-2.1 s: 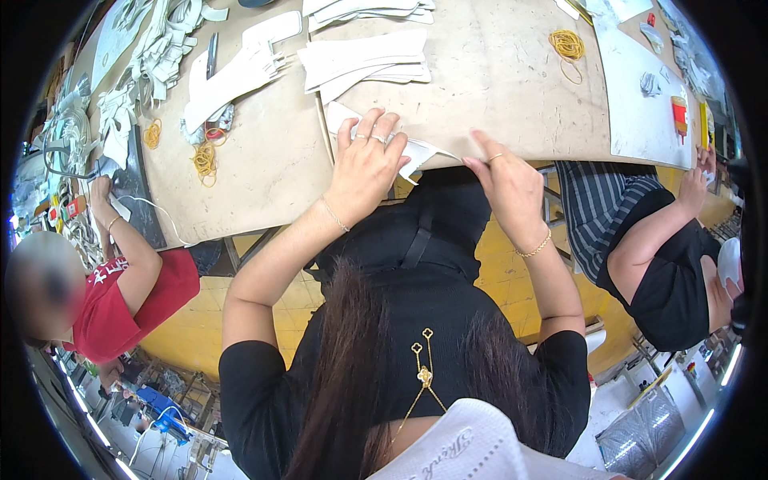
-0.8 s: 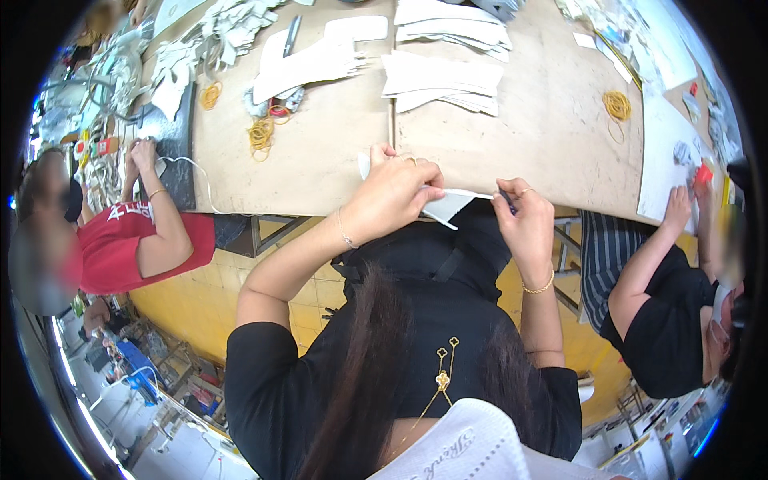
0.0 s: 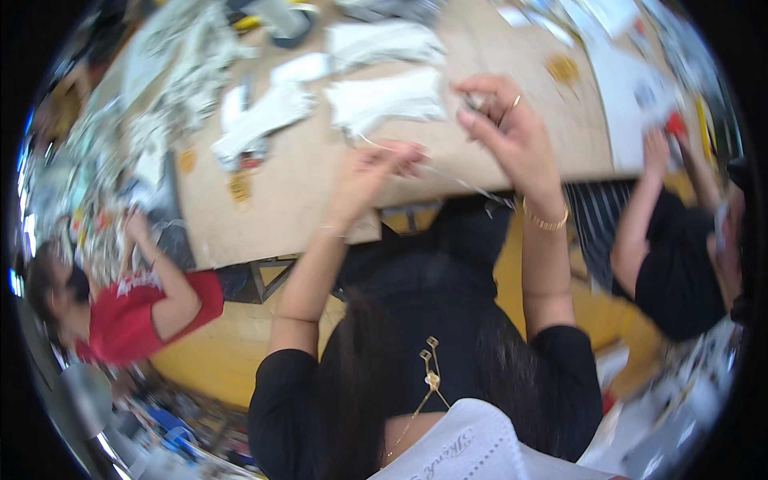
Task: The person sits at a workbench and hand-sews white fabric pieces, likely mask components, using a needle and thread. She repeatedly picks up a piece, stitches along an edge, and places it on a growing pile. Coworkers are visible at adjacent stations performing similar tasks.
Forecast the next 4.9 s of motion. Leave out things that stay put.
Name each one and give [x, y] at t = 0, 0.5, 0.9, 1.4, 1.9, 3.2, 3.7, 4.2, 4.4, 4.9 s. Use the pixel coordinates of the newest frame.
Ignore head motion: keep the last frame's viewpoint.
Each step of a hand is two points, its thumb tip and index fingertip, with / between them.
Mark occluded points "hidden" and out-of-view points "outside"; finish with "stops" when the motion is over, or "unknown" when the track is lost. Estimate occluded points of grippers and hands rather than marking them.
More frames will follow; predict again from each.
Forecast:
thin white tape: [446, 176] [408, 199] [391, 203] [376, 200] [352, 211] hidden hidden [383, 229] [435, 195] [428, 189]
dark thread snips: [475, 103] hidden hidden hidden [563, 291] hidden [495, 212] [478, 206] [470, 203] [444, 195]
left hand: [405, 150]/[417, 153] [255, 182]/[281, 171] [265, 197]/[291, 186] [266, 193]/[291, 187] [135, 167]/[147, 156] unknown
right hand: [459, 122]/[455, 100] [523, 216]/[524, 216] [467, 209]/[474, 200] [500, 211]/[501, 210] [576, 276]/[571, 278] [540, 281]/[538, 289] [469, 213]/[462, 212] [522, 221]/[523, 232] [569, 253]/[570, 248] [431, 195]/[434, 182]

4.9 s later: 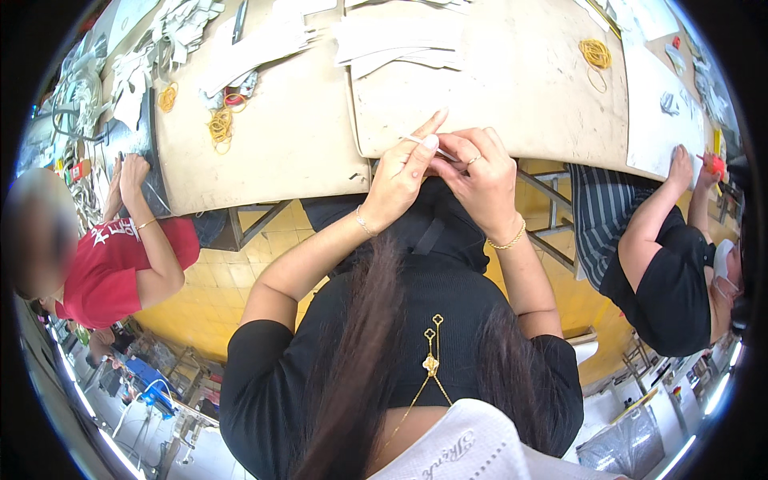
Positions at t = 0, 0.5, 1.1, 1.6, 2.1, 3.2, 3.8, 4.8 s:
white fabric piece: [396, 34] [400, 37] [406, 53] [398, 47] [418, 134] [396, 129] [408, 125] [413, 121]
thin white tape: [432, 146] [508, 169] [521, 170] [568, 180] [488, 182] [452, 145] [472, 138] [489, 159]
dark thread snips: [449, 156] [548, 138] [580, 157] [598, 169] [499, 136] [411, 89] [478, 115] hidden
left hand: [428, 135]/[447, 134] [386, 37]/[381, 22] [392, 37]/[387, 24] [383, 68]/[378, 55] [393, 145]/[397, 124] [388, 147]/[383, 125] [386, 146]/[390, 110] [397, 151]/[424, 116]
right hand: [435, 154]/[440, 139] [506, 117]/[506, 111] [547, 128]/[547, 119] [567, 140]/[566, 134] [466, 128]/[464, 135] [392, 105]/[404, 113] [448, 119]/[461, 124] [446, 115]/[458, 117]

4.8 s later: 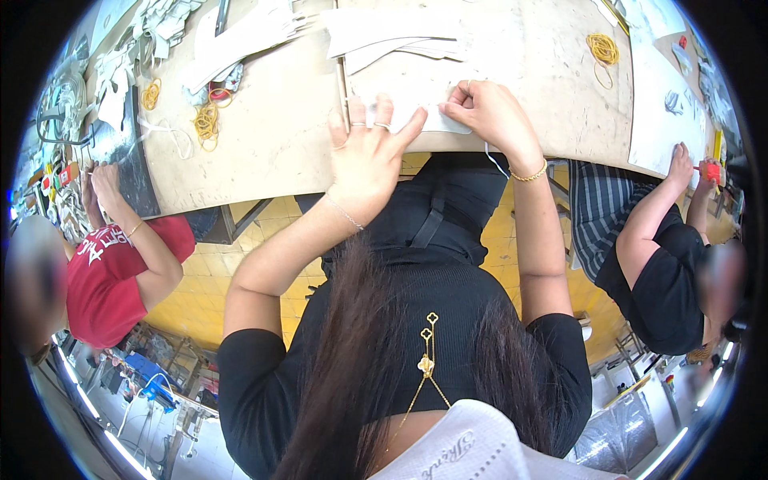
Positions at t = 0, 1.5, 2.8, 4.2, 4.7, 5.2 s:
white fabric piece: [410, 113] [468, 113] [445, 126] [446, 128] [438, 125] [427, 115]
thin white tape: [490, 154] [519, 155] [481, 110] [440, 99] hidden hidden
left hand: [393, 144]/[421, 108] [455, 100]/[487, 86] [458, 98]/[482, 85] [425, 123]/[436, 97] [415, 112]/[439, 82] [406, 113]/[431, 79]
right hand: [445, 107]/[458, 108] [498, 82]/[509, 79] [495, 136]/[491, 109] [463, 123]/[450, 103] [453, 122]/[440, 95] [472, 149]/[458, 128]

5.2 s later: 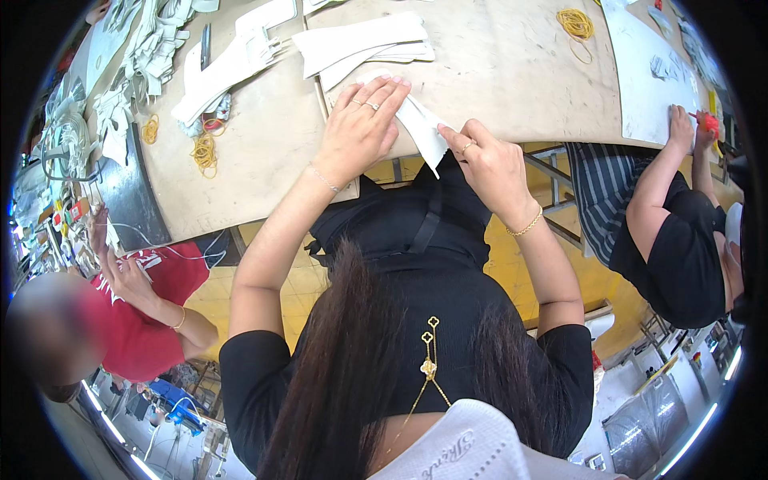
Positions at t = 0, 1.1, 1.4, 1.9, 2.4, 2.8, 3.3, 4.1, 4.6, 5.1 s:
white fabric piece: [410, 119] [418, 121] [423, 136] [414, 157] [372, 132] [222, 75] stops
white fabric piece: hidden hidden hidden [360, 38] [360, 38] [360, 38] [367, 33] [407, 145] [380, 132] [381, 136]
thin white tape: hidden [458, 135] [468, 141] [460, 147] [482, 144] [500, 141] [483, 83] [499, 125] [393, 115] [444, 147]
dark thread snips: hidden hidden hidden [471, 155] [495, 140] [490, 68] [519, 31] [513, 94] [425, 108] [395, 103]
left hand: [389, 120]/[407, 84] [408, 129]/[427, 105] [414, 128]/[413, 120] [408, 151]/[407, 147] [355, 121]/[353, 117] [294, 49]/[284, 29] [347, 51]/[343, 43] [405, 141]/[393, 122] [374, 155]/[375, 130] [375, 150]/[369, 128]
right hand: [457, 146]/[440, 127] [475, 151]/[474, 129] [484, 171]/[494, 152] [461, 156]/[472, 140] [482, 135]/[489, 126] [471, 66]/[481, 54] [478, 20]/[495, 17] [471, 57]/[469, 59] [390, 111]/[398, 122] [377, 114]/[386, 123]

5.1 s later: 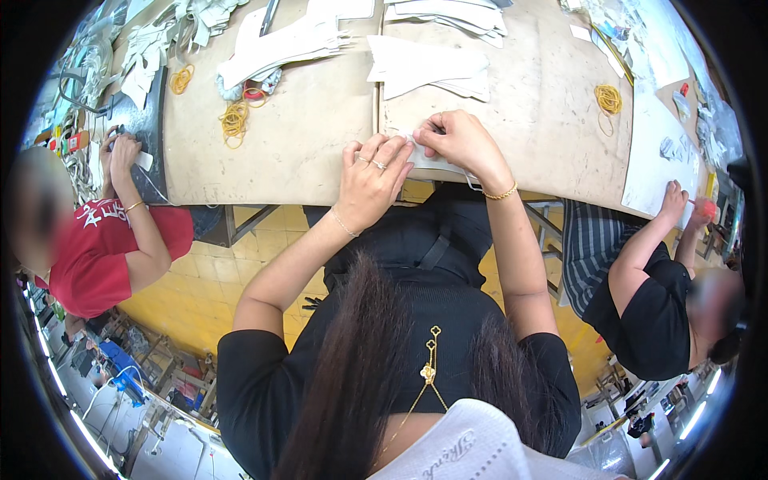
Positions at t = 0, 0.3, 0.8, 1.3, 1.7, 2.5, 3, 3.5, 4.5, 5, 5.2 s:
white fabric piece: [419, 156] [420, 154] [433, 154] [440, 157] [437, 156] [472, 152] [469, 151] [470, 155] [458, 171] stops
thin white tape: [469, 180] [470, 181] [459, 160] [464, 155] [510, 207] [528, 184] [525, 196] [524, 196] [457, 115] [462, 131] [456, 130]
dark thread snips: [438, 128] [437, 127] [499, 167] [496, 157] [495, 153] hidden hidden hidden hidden hidden hidden
left hand: [406, 167]/[408, 145] [406, 167]/[409, 145] [405, 166]/[413, 133] [416, 176]/[438, 145] [415, 187]/[448, 150] [461, 152]/[472, 133] [469, 145]/[478, 132] [471, 145]/[486, 128] [443, 148]/[454, 124] stops
right hand: [420, 135]/[423, 145] [416, 133]/[425, 143] [473, 160]/[486, 174] [472, 156]/[484, 161] [473, 155]/[485, 158] [498, 113]/[507, 107] [516, 127]/[511, 119] [524, 141]/[512, 122] [474, 118]/[475, 107] [472, 144]/[474, 130] [470, 165]/[467, 143]

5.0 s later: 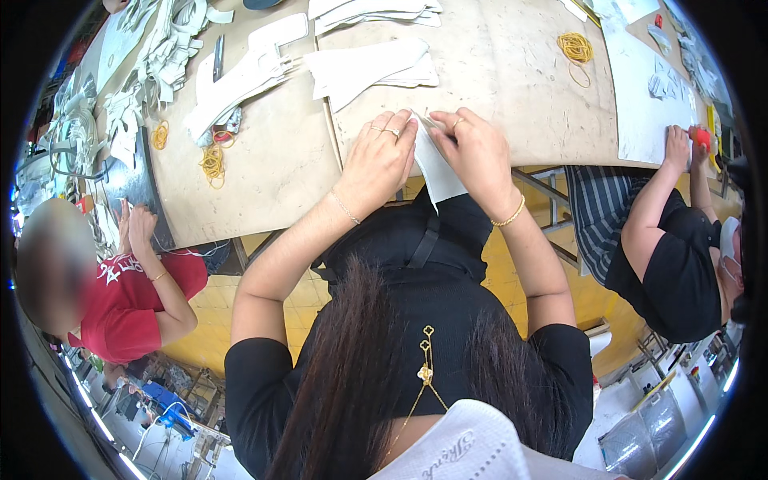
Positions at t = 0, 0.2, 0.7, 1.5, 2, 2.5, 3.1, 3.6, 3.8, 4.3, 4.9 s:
white fabric piece: [432, 162] [428, 162] [427, 164] [396, 145] [405, 144] [409, 148] [416, 152] [407, 178] [404, 187] [268, 101] [216, 99]
thin white tape: [425, 121] [419, 122] hidden hidden hidden hidden [467, 166] [460, 167] [455, 173] [443, 161] [426, 144]
dark thread snips: hidden hidden hidden hidden hidden hidden hidden [475, 189] [463, 182] [496, 140] [461, 70]
left hand: [410, 146]/[413, 121] [409, 145]/[412, 122] [411, 145]/[415, 119] [380, 144]/[387, 113] [393, 159]/[402, 129] unknown
right hand: [437, 133]/[436, 117] [440, 154]/[430, 132] [441, 158]/[427, 131] [419, 145]/[411, 133] [457, 175]/[444, 161] [470, 174]/[453, 158] [478, 181]/[482, 152] [473, 195]/[475, 164] [458, 187]/[460, 159] [476, 140]/[481, 111] [394, 79]/[394, 57]

